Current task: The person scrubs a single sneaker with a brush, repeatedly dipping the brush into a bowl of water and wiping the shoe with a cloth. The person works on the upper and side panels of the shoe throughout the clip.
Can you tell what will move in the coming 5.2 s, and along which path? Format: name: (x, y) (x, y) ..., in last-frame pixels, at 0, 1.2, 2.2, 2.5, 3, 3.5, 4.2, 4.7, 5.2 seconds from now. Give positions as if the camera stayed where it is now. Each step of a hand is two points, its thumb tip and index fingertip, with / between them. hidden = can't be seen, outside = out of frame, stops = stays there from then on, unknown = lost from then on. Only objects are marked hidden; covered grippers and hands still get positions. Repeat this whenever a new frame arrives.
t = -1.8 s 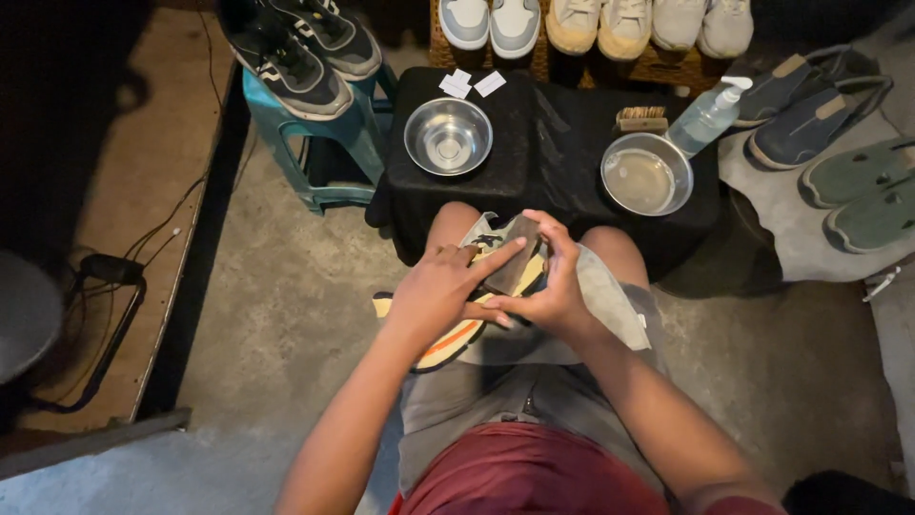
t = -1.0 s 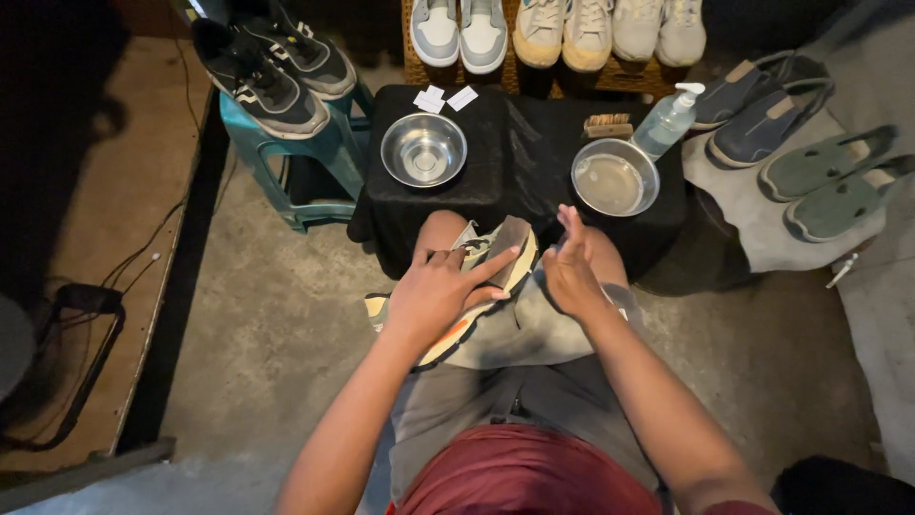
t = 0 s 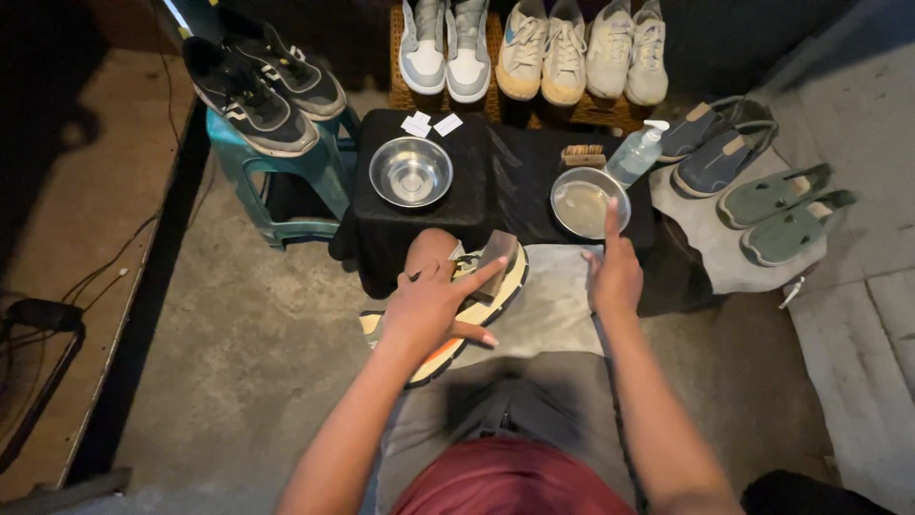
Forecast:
green and cream sneaker with orange stripe: (457, 308) (454, 310) (458, 303) (452, 308) (453, 308) (456, 307) (459, 304) (469, 294) (488, 286)
dark block scrub brush: (493, 265) (490, 265) (546, 264) (529, 271) (517, 278) (498, 312) (536, 266) (561, 264) (588, 266)
left hand: (493, 344)/(503, 260) (496, 340)/(504, 257) (475, 352)/(455, 271) (471, 356)/(458, 272) (470, 353)/(458, 269) (462, 357)/(459, 274) (462, 356)/(458, 271) (474, 330)/(468, 264) (489, 314)/(495, 253)
right hand: (585, 255)/(611, 203) (585, 310)/(635, 279) (526, 274)/(545, 235) (496, 285)/(515, 247) (486, 293)/(507, 252) (475, 332)/(491, 280) (512, 275)/(530, 235) (539, 275)/(557, 235) (578, 269)/(593, 237)

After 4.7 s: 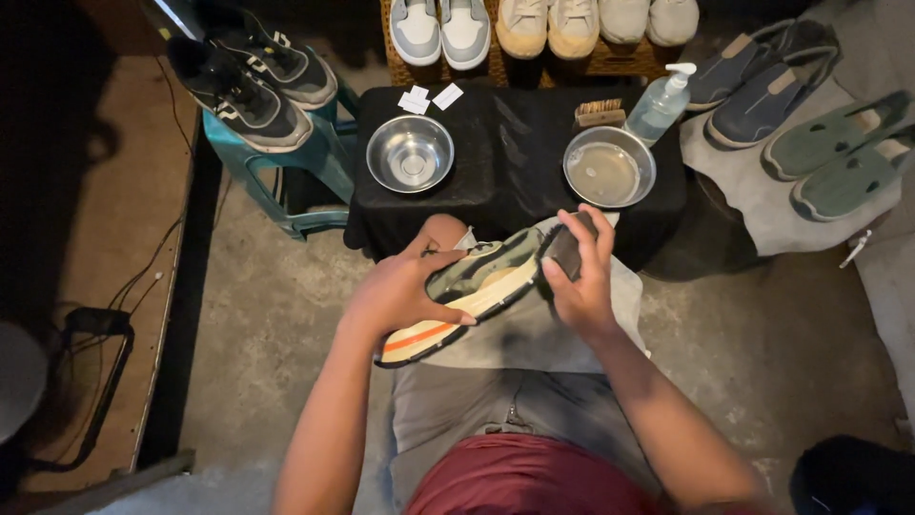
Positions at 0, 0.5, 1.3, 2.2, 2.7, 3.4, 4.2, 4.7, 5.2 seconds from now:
green and cream sneaker with orange stripe: (466, 289) (486, 279) (490, 294) (488, 294) (482, 298) (485, 294) (477, 296) (489, 295) (488, 292)
dark block scrub brush: (566, 249) (598, 248) (598, 266) (573, 289) (565, 280) (541, 294) (571, 270) (588, 261) (594, 260)
left hand: (472, 328)/(465, 256) (487, 310)/(493, 242) (498, 330)/(505, 266) (496, 318)/(502, 263) (495, 312)/(499, 269) (493, 300)/(503, 277) (480, 297)/(494, 285) (486, 308)/(505, 301) (477, 317)/(480, 302)
right hand: (542, 263)/(561, 216) (586, 252)/(603, 214) (562, 278)/(587, 243) (542, 290)/(569, 254) (536, 287)/(559, 248) (514, 304)/(534, 255) (540, 277)/(561, 243) (560, 271)/(575, 239) (562, 276)/(579, 234)

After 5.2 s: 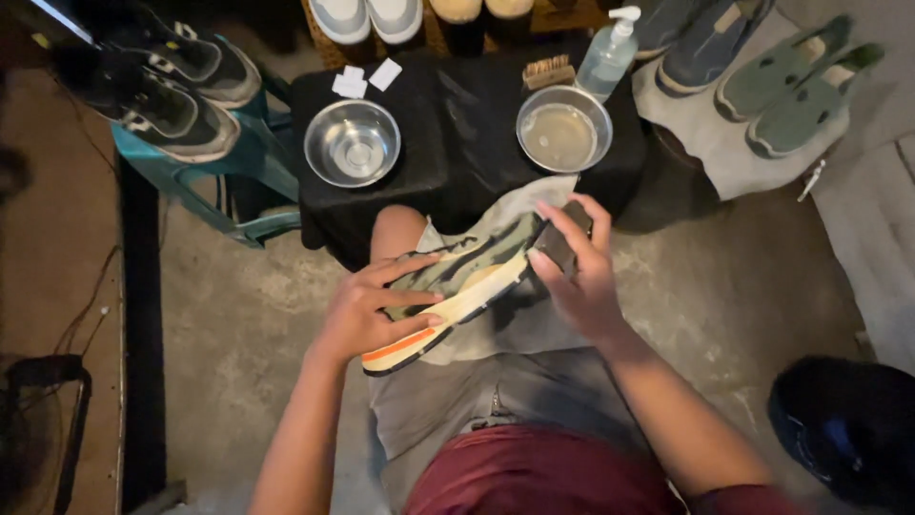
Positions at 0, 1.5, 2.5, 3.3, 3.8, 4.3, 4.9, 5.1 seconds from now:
green and cream sneaker with orange stripe: (452, 290) (476, 298) (464, 294) (464, 299) (468, 294) (467, 297) (465, 298) (458, 300)
dark block scrub brush: (559, 239) (560, 284) (562, 273) (572, 282) (595, 246) (577, 273) (576, 257) (564, 270)
left hand: (444, 318)/(445, 303) (486, 324)/(467, 259) (487, 315)/(465, 256) (484, 318)/(463, 259) (485, 317)/(465, 260) (484, 320)/(463, 261) (486, 306)/(492, 272) (488, 316)/(495, 299)
right hand: (527, 261)/(540, 213) (531, 304)/(540, 255) (530, 278)/(544, 239) (540, 282)/(562, 245) (575, 254)/(584, 223) (548, 282)/(560, 246) (542, 265)/(557, 227) (528, 290)/(539, 247)

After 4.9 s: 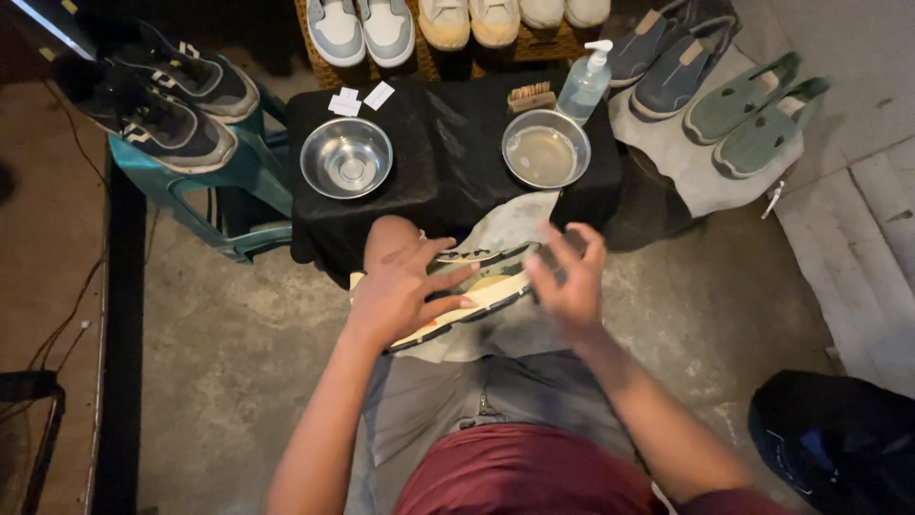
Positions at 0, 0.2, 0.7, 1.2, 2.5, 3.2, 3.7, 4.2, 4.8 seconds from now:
dark block scrub brush: (558, 257) (546, 269) (563, 254) (528, 292) (575, 268) (547, 289) (559, 281) (546, 285) (558, 254)
left hand: (472, 302)/(478, 270) (474, 311)/(481, 296) (471, 302)/(479, 288) (472, 301)/(479, 286) (467, 310)/(471, 292) (458, 315)/(459, 298) (455, 312)/(457, 296) (463, 310)/(468, 293) (466, 293)/(473, 277)
right hand: (525, 266)/(539, 230) (512, 289)/(523, 247) (539, 261)/(547, 227) (502, 312)/(508, 266) (570, 283)/(553, 235) (525, 323)/(516, 256) (542, 316)/(531, 257) (517, 312)/(537, 241) (538, 262)/(558, 222)

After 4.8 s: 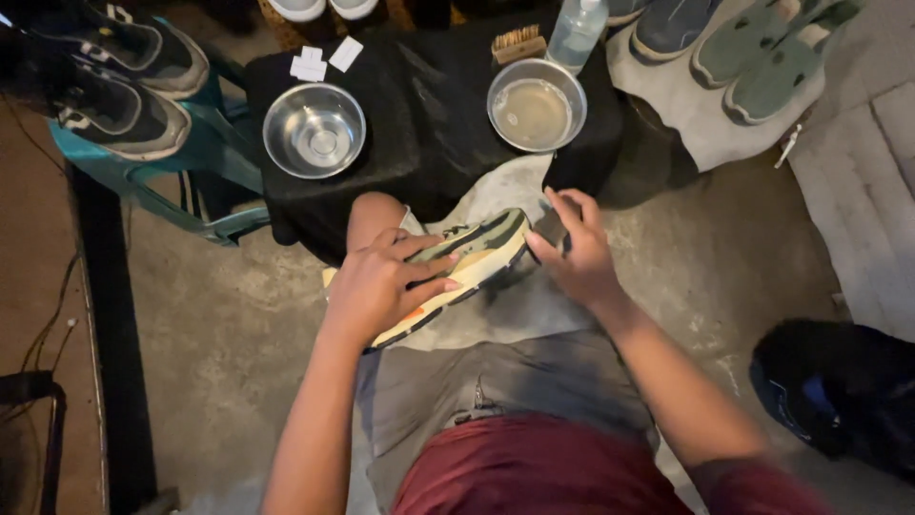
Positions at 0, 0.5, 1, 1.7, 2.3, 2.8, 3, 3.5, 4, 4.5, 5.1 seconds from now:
dark block scrub brush: (552, 229) (535, 251) (548, 223) (547, 232) (542, 248) (514, 275) (545, 224) (520, 268) (532, 246) (545, 204) (524, 247)
right hand: (531, 239)/(550, 192) (511, 270)/(521, 210) (518, 248)/(530, 200) (522, 244)/(540, 198) (512, 257)/(532, 205) (488, 289)/(508, 231) (522, 232)/(545, 192) (497, 277)/(517, 224) (502, 272)/(518, 215) (528, 212)/(537, 178) (501, 264)/(513, 206)

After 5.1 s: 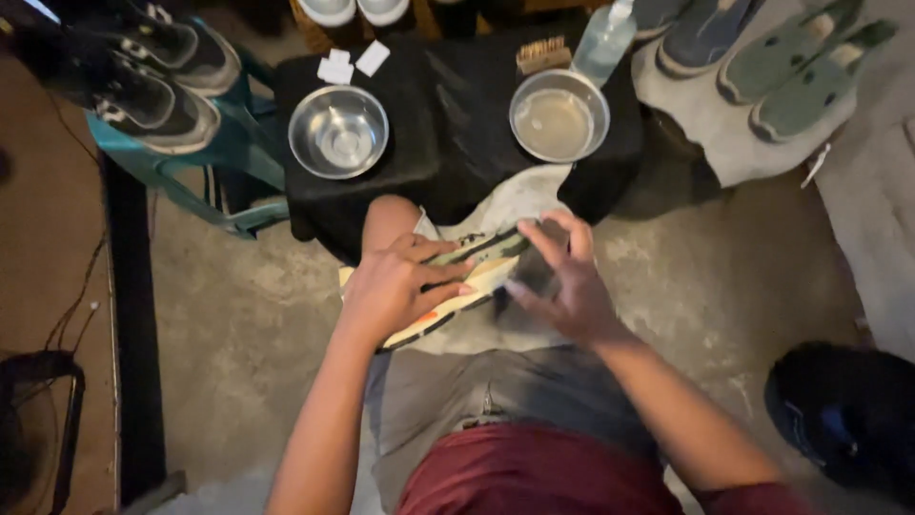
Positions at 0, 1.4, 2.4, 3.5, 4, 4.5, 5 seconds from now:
dark block scrub brush: (539, 260) (553, 249) (550, 248) (536, 270) (556, 234) (558, 224) (527, 268)
right hand: (515, 276)/(530, 220) (527, 255)/(551, 211) (524, 269)/(533, 215) (501, 280)/(529, 230) (522, 247)/(542, 209) (538, 230)/(548, 197) (506, 285)/(509, 227)

